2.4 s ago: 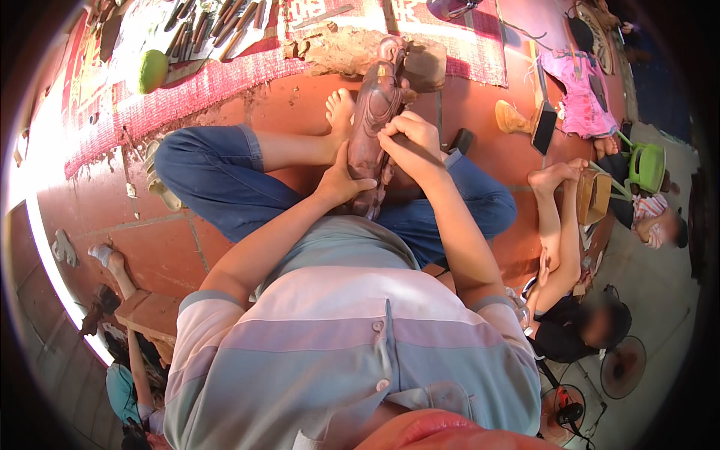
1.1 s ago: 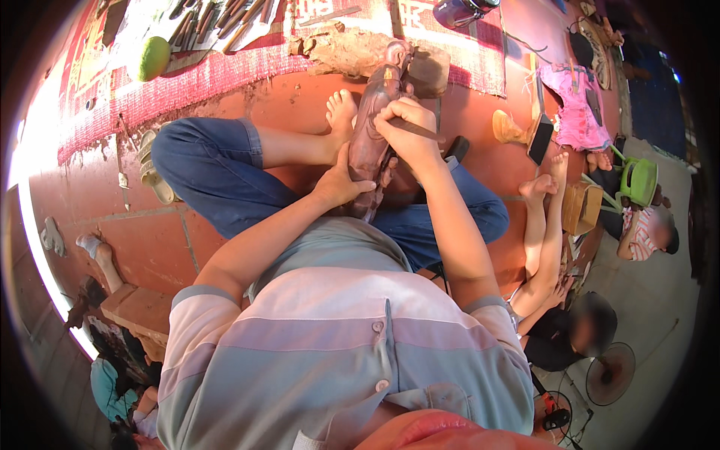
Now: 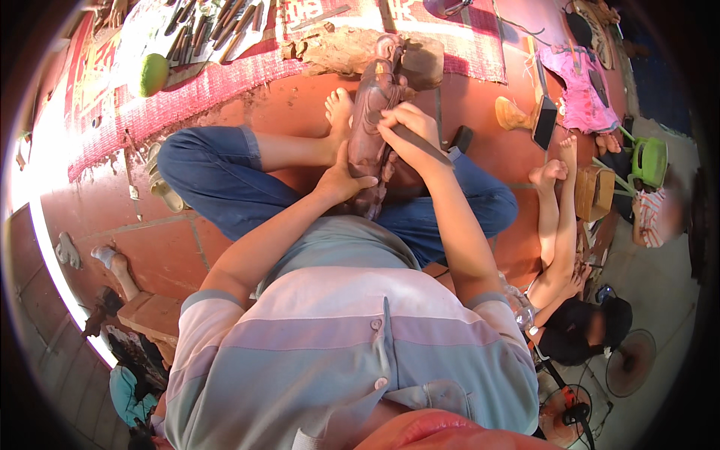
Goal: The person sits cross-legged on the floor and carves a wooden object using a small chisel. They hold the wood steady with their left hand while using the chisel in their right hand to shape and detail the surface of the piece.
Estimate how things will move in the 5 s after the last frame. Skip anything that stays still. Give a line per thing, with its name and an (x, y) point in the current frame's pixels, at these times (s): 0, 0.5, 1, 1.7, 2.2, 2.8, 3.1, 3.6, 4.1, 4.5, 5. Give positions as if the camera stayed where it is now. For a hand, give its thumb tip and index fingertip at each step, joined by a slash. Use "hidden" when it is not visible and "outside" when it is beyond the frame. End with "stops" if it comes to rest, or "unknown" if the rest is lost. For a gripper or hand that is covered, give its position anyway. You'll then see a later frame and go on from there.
flat metal carving chisel: (414, 139) (433, 133) (430, 149) (424, 152) (414, 143) (435, 147) (454, 172) (451, 158) (435, 154) (415, 152) (393, 159)
left hand: (374, 182)/(342, 137) (373, 182)/(342, 138) (369, 182)/(340, 138) (368, 182)/(337, 138) (368, 182)/(337, 138) (355, 166)/(333, 140) (375, 164)/(393, 130) (324, 148)/(324, 128) (344, 170)/(355, 146) (349, 159)/(354, 150) (356, 153)/(366, 157)
right hand: (383, 125)/(387, 122) (392, 127)/(395, 124) (389, 133)/(394, 131) (389, 135)/(393, 133) (382, 129)/(386, 126) (404, 130)/(407, 127) (428, 154)/(429, 153) (421, 136)/(420, 133) (417, 140)/(422, 133) (394, 139)/(396, 129) (378, 154)/(371, 147)

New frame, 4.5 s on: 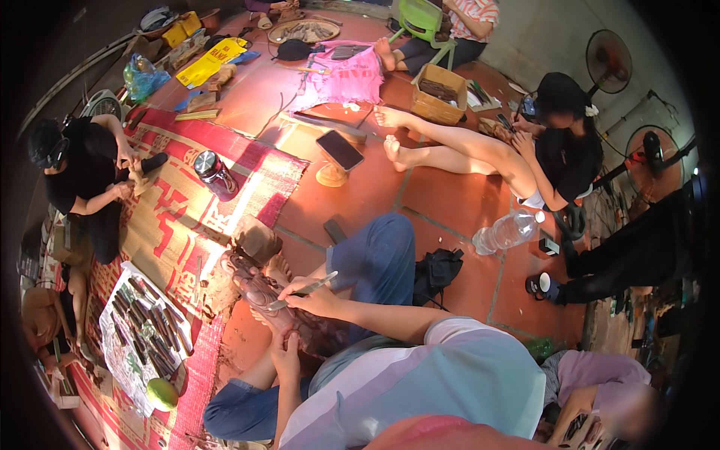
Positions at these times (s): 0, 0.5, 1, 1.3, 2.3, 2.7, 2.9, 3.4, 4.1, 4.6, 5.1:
flat metal carving chisel: (306, 290) (303, 309) (304, 296) (314, 306) (316, 316) (311, 299) (310, 311) (313, 327) (291, 292) (285, 283) (294, 297)
left hand: (293, 334)/(292, 326) (288, 330)/(300, 322) (298, 292)/(309, 285) (291, 299)/(298, 291) (295, 309)/(296, 302) (289, 302)/(292, 293) (298, 310)/(305, 305) (283, 315)/(294, 312) (302, 315)/(278, 291) (299, 308)/(272, 282) (301, 317)/(282, 295)
right hand: (288, 301)/(282, 296) (292, 319)/(287, 320) (294, 293)/(285, 287) (284, 302)/(276, 294) (292, 309)/(278, 305) (288, 303)/(275, 299) (293, 309)/(281, 305) (312, 305)/(301, 298) (293, 298)/(286, 290) (289, 288)/(283, 281) (293, 298)/(286, 293)

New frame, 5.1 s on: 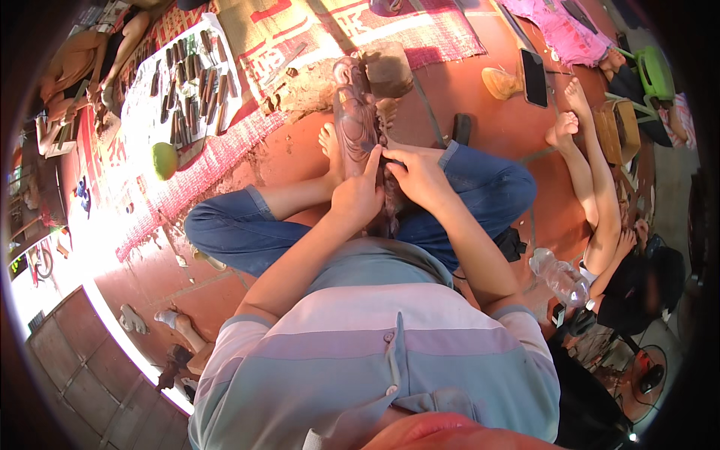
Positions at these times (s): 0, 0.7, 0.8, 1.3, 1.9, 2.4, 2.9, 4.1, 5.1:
flat metal carving chisel: (389, 159) (386, 145) (390, 145) (394, 135) (393, 134) (389, 155) (386, 136) (386, 152) (396, 150)
left hand: (379, 182)/(380, 146) (398, 415)/(443, 421) (395, 418)/(438, 425) (438, 305)/(468, 302) (381, 166)/(379, 127) (378, 178)/(378, 135) (376, 167)/(375, 124) (375, 168)/(374, 129) (387, 168)/(380, 129)
right hand: (389, 158)/(384, 147) (390, 157)/(390, 138) (394, 157)/(393, 141) (399, 146)/(397, 129) (393, 149)/(389, 139) (392, 155)/(387, 142) (389, 146)/(385, 134) (389, 152)/(382, 140) (396, 148)/(390, 136)

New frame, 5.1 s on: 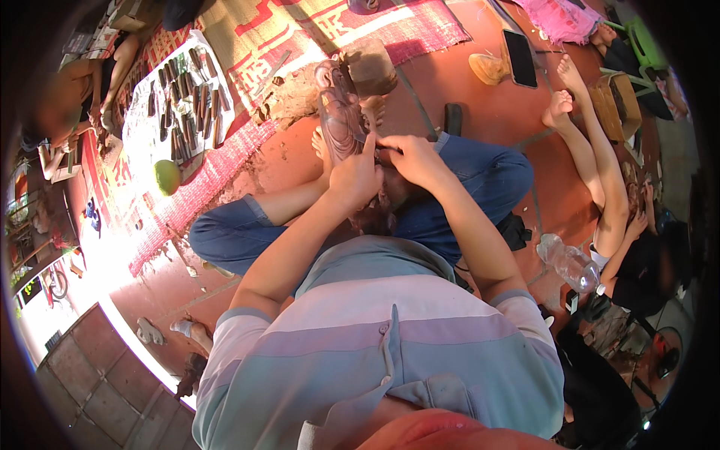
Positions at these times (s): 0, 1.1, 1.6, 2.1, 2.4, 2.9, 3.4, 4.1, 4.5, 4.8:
flat metal carving chisel: (385, 146) (378, 129) (381, 152) (377, 138) (377, 143) (378, 153) (374, 156) (378, 162) (374, 145) (374, 155)
left hand: (377, 166)/(367, 127) (376, 156)/(363, 115) (371, 174)/(365, 132) (369, 169)/(362, 126) (368, 174)/(364, 131) (369, 177)/(362, 132) (370, 180)/(360, 136) (367, 180)/(361, 144) (366, 171)/(358, 132) (366, 179)/(357, 141)
right hand: (384, 144)/(377, 133) (378, 137)/(373, 125) (379, 152)/(373, 141) (376, 148)/(371, 134) (376, 153)/(371, 139) (375, 154)/(370, 140) (373, 157)/(369, 146) (375, 163)/(370, 149) (369, 154)/(366, 134) (370, 164)/(363, 145)

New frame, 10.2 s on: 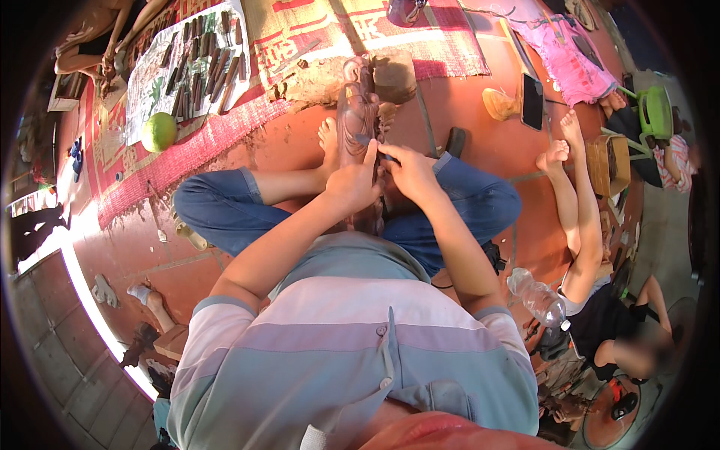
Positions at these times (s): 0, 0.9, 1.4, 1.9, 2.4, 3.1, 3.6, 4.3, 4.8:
flat metal carving chisel: (386, 156) (384, 154) (383, 155) (379, 155) (370, 141) (367, 135) (376, 159) (381, 148) (375, 157)
left hand: (377, 179)/(371, 136) (378, 175)/(372, 130) (378, 180)/(369, 135) (379, 172)/(374, 130) (363, 169)/(357, 131) (364, 166)/(356, 126) (372, 176)/(366, 132) stops
right hand: (386, 160)/(380, 144) (386, 157)/(379, 142) (385, 157)/(378, 143) (382, 156)/(376, 144) (371, 151)/(364, 137) (369, 148)/(365, 132) (378, 163)/(371, 147) (378, 157)/(372, 139) (374, 162)/(370, 146)

